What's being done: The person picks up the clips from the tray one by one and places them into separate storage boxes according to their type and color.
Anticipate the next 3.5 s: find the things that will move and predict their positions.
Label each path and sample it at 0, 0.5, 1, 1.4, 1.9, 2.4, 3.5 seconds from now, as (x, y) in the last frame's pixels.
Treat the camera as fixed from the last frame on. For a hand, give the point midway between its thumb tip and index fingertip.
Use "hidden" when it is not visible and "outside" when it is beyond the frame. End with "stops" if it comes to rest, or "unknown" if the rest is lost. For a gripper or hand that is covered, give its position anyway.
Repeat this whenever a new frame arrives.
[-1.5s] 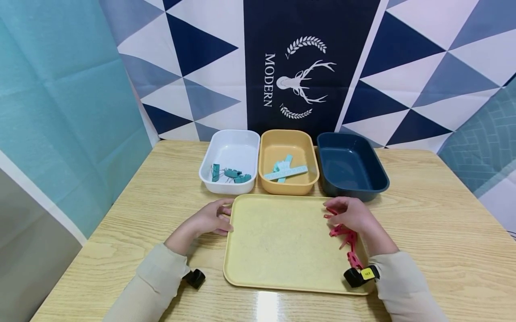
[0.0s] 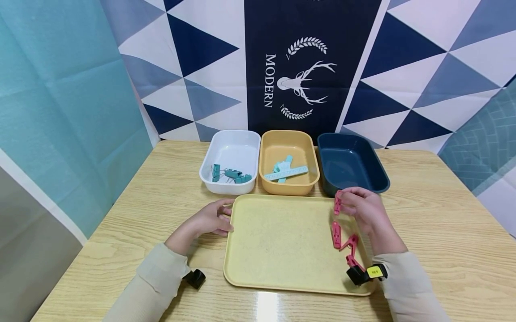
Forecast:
red plastic clothespin: (338, 203) (342, 193) (351, 181) (356, 177) (360, 173) (357, 171) (332, 178)
right hand: (349, 193) (354, 184) (364, 172) (370, 168) (374, 167) (371, 163) (373, 162)

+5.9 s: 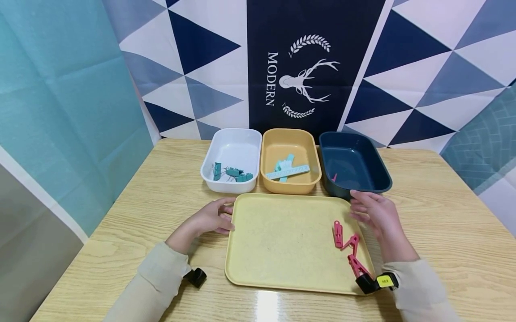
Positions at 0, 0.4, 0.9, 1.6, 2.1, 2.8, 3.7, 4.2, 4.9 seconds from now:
red plastic clothespin: (339, 234) (339, 234) (339, 234) (339, 234) (338, 239) (340, 226) (348, 207) (355, 193) (359, 185)
right hand: (360, 193) (357, 196) (352, 204) (345, 217) (342, 226) (347, 215) (360, 194) (369, 183) (375, 175)

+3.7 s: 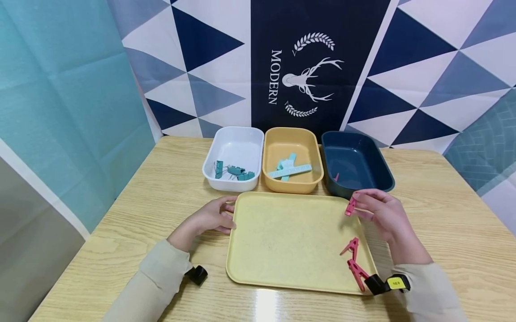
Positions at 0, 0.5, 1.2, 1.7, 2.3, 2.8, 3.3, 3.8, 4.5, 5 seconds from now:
red plastic clothespin: (351, 207) (358, 193) (362, 185) (365, 179) (365, 176) (343, 181) stops
right hand: (363, 194) (372, 183) (378, 175) (383, 171) (382, 167) (383, 167) (383, 168) (380, 174) (377, 183) (375, 192)

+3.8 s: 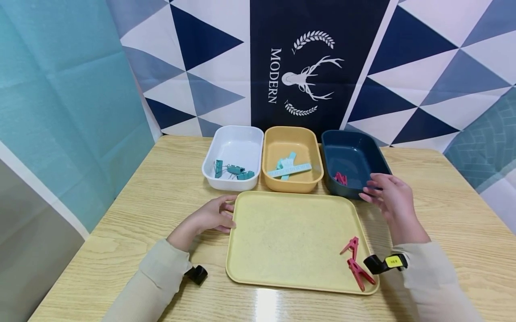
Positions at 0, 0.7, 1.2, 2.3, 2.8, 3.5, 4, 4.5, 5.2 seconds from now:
red plastic clothespin: (352, 245) (352, 245) (352, 245) (352, 245) (352, 245) (339, 243) (340, 244) (337, 234) (342, 221)
right hand: (380, 173) (377, 182) (376, 191) (363, 218) (358, 238) (346, 245) (348, 244) (347, 235) (354, 222)

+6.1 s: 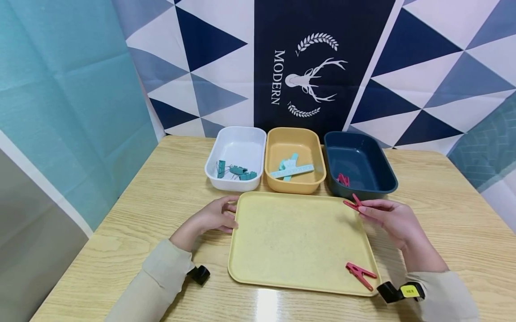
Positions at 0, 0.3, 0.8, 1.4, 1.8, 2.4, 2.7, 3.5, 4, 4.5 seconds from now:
red plastic clothespin: (355, 204) (359, 200) (365, 192) (369, 186) (371, 179) (372, 177) (369, 177) (370, 188) stops
right hand: (369, 207) (374, 202) (379, 194) (381, 187) (382, 179) (382, 175) (383, 174) (387, 172) (385, 177) (382, 186)

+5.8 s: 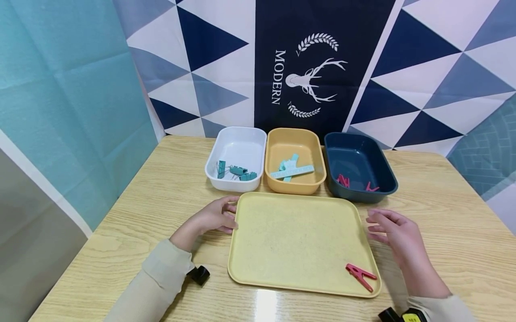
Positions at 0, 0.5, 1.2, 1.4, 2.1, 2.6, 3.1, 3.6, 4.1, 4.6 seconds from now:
red plastic clothespin: (359, 274) (359, 274) (359, 274) (358, 275) (349, 261) (343, 249) (344, 229) (348, 217) (353, 204) (360, 195)
right hand: (377, 210) (369, 222) (361, 265) (362, 272) (350, 260) (344, 244) (350, 220) (356, 207) (364, 195) (374, 186)

